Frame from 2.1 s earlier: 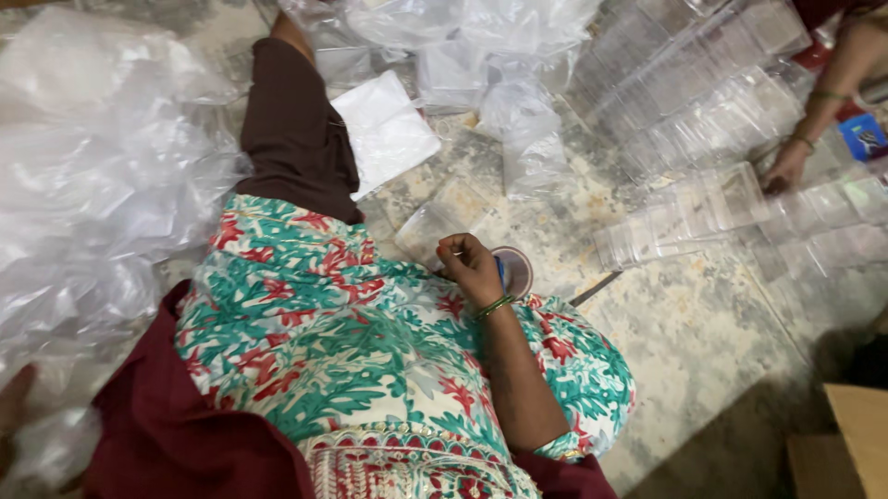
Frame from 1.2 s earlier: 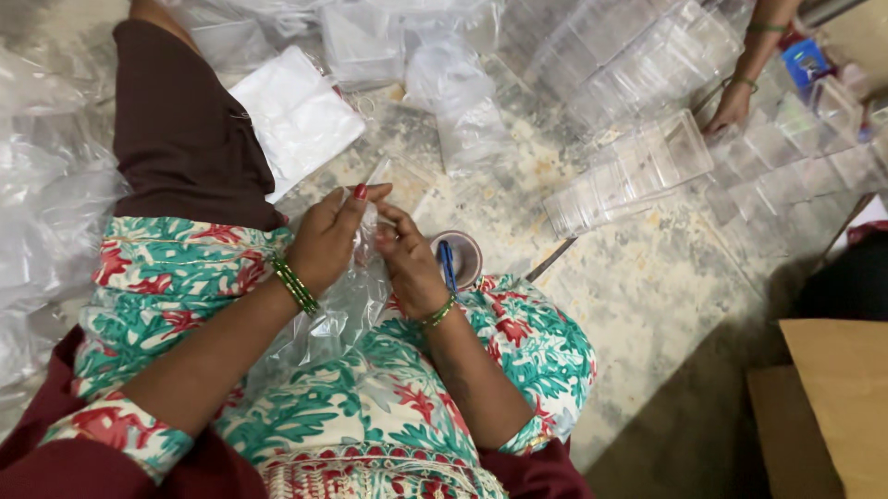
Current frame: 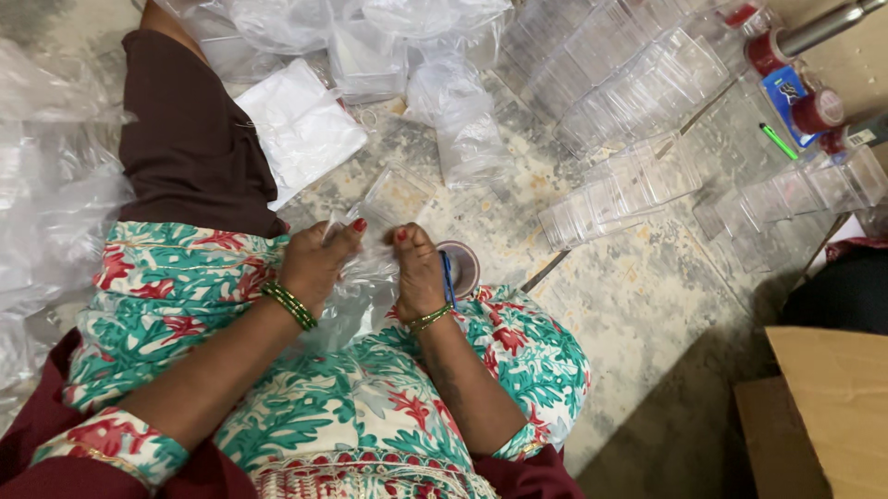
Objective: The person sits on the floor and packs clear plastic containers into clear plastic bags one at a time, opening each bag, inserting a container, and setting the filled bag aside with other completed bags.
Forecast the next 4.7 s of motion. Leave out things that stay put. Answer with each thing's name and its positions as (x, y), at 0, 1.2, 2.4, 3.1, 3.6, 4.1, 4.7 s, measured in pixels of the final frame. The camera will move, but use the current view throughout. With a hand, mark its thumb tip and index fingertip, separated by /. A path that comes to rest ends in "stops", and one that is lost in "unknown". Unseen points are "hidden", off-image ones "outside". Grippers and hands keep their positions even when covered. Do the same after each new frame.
crumpled clear plastic bag: (358, 288) (322, 285) (345, 279) (347, 295) (408, 372) (390, 366) (315, 223)
left hand: (359, 228)/(355, 240) (299, 218)/(308, 240) (319, 235)/(310, 243) (306, 258)/(304, 254) (365, 236)/(352, 240) (401, 244)/(385, 240) (291, 227)/(240, 174)
right hand: (400, 232)/(394, 246) (393, 297)/(383, 284) (375, 245)/(379, 243) (358, 246)/(344, 256) (437, 357)/(375, 345) (428, 357)/(365, 329) (370, 264)/(369, 228)

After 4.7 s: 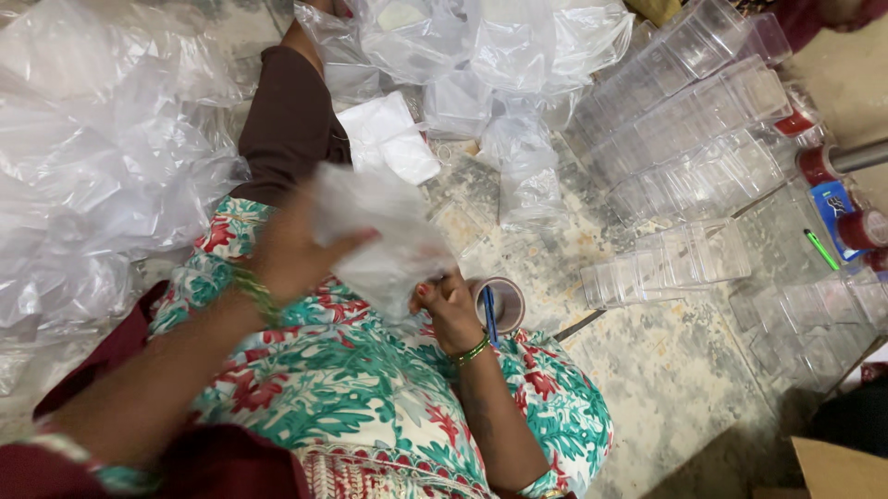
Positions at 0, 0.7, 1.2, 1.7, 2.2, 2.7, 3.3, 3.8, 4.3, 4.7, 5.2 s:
bunch of thin plastic bags: hidden hidden hidden (379, 156) (378, 156) (376, 152) (405, 155) (456, 240) (447, 266) (453, 265) (422, 272)
left hand: (367, 237)/(333, 182) (121, 124)/(91, 120) (353, 142)/(357, 141) (380, 155)/(375, 147) (349, 145)/(341, 149) (361, 143)/(355, 137) (368, 170)/(367, 159) (408, 214)/(415, 211) (411, 255)/(418, 257) (448, 294)/(448, 229) (415, 220)/(423, 229)
right hand: (420, 286)/(423, 252) (410, 280)/(411, 268) (387, 292)/(395, 277) (374, 302)/(383, 281) (379, 298)/(386, 276) (390, 290)/(398, 272) (411, 260)/(419, 244) (549, 267)/(546, 238) (473, 259)/(466, 254) (468, 254)/(466, 260) (487, 252)/(491, 255)

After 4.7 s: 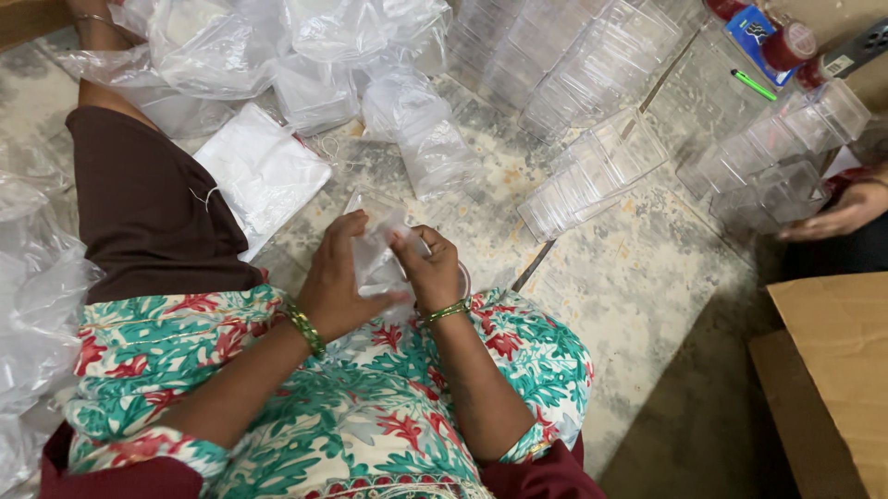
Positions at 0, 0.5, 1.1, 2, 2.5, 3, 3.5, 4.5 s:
bunch of thin plastic bags: (380, 256) (351, 276) (366, 278) (371, 301) (375, 307) (361, 308) (324, 265) (313, 276)
left hand: (387, 287)/(357, 224) (322, 227)/(336, 232) (351, 226)/(353, 217) (352, 235)/(357, 247) (372, 257)/(370, 245) (344, 248)/(349, 259) (327, 215)/(339, 221) (325, 225)/(325, 221)
right hand: (391, 238)/(393, 244) (408, 229)/(415, 230) (397, 237)/(399, 222) (394, 237)/(395, 241) (406, 233)/(404, 239) (406, 231)/(397, 245) (426, 217)/(429, 207) (370, 224)/(370, 219)

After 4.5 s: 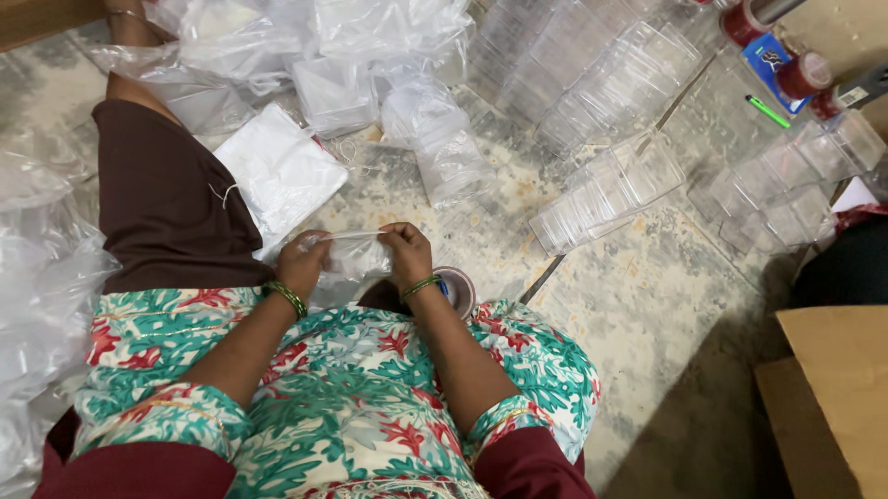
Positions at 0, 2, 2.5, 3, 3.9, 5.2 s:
bunch of thin plastic bags: (322, 277) (313, 327) hidden hidden (339, 278) (309, 310)
clear plastic bag: (358, 258) (455, 155) stops
stack of clear plastic containers: (608, 194) (608, 194) (608, 194) (609, 195) (503, 220) (424, 215)
tape roll with blue cutter: (452, 291) (452, 291) (452, 291) (452, 291) (452, 291) (473, 278)
left hand: (337, 228)/(337, 223) (332, 285)/(324, 297) (338, 275)/(320, 284) (327, 274)/(310, 288) (335, 214)/(356, 226) (310, 265)/(334, 235)
right hand: (381, 229)/(382, 224) (425, 186)/(457, 189) (532, 270)/(602, 259) (509, 256)/(563, 226) (472, 284)/(500, 224) (480, 270)/(490, 256)

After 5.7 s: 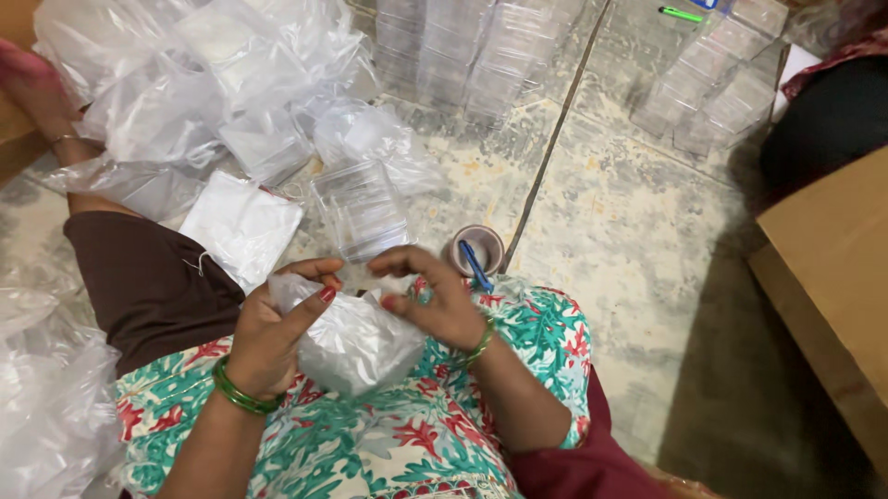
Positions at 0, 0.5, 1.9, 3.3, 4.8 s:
bunch of thin plastic bags: (354, 340) (380, 361) (329, 373) (344, 362) (335, 357)
clear plastic bag: hidden hidden (380, 377) (392, 338) (472, 254)
left hand: (327, 297)/(332, 268) (340, 288)/(347, 280) (337, 320)/(353, 319) (343, 338)/(343, 310) (323, 304)/(335, 296)
right hand: (387, 303)/(381, 276) (376, 304)/(371, 298) (454, 314)/(436, 315) (382, 289)/(382, 290) (480, 239)/(472, 216)

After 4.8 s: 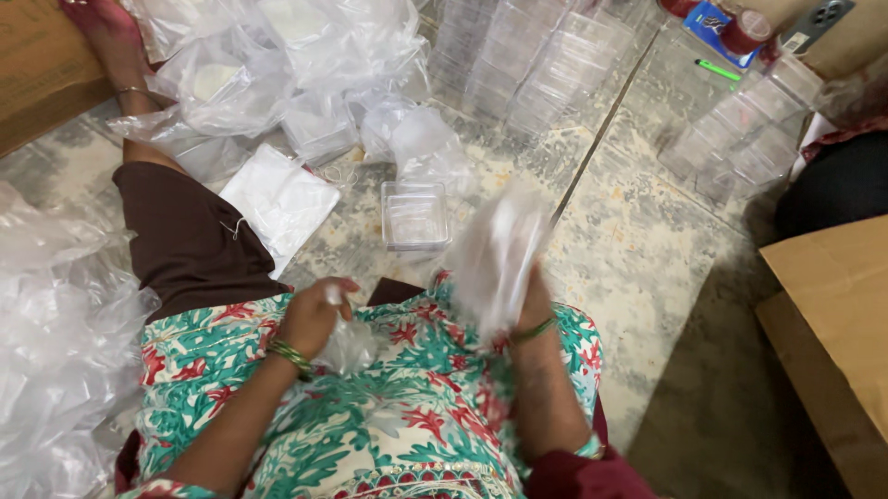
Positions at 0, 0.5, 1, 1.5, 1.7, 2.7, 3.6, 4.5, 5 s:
bunch of thin plastic bags: (347, 342) (346, 332) (366, 326) (375, 321) (376, 315) (381, 323) (363, 300) (296, 317) (291, 315)
clear plastic bag: (497, 261) (502, 205) stops
clear plastic bag: hidden hidden hidden hidden hidden hidden (419, 233) (348, 359) (332, 353)
small clear square container: (493, 263) (493, 204) (486, 201) stops
left hand: (343, 289)/(354, 283) (305, 253)/(343, 253) (336, 267)/(351, 253) (369, 286)/(370, 279) (365, 280)/(362, 281) (370, 296)/(368, 291) (391, 180)/(365, 177) (317, 299)/(311, 311) (316, 296)/(306, 302)
right hand: (505, 248)/(498, 226) (505, 203)/(527, 218) (351, 342)/(367, 294) (398, 288)/(405, 302) (404, 286)/(404, 289) (410, 279)/(411, 291) (437, 172)/(445, 174) (361, 295)/(360, 297) (355, 317)/(341, 321)

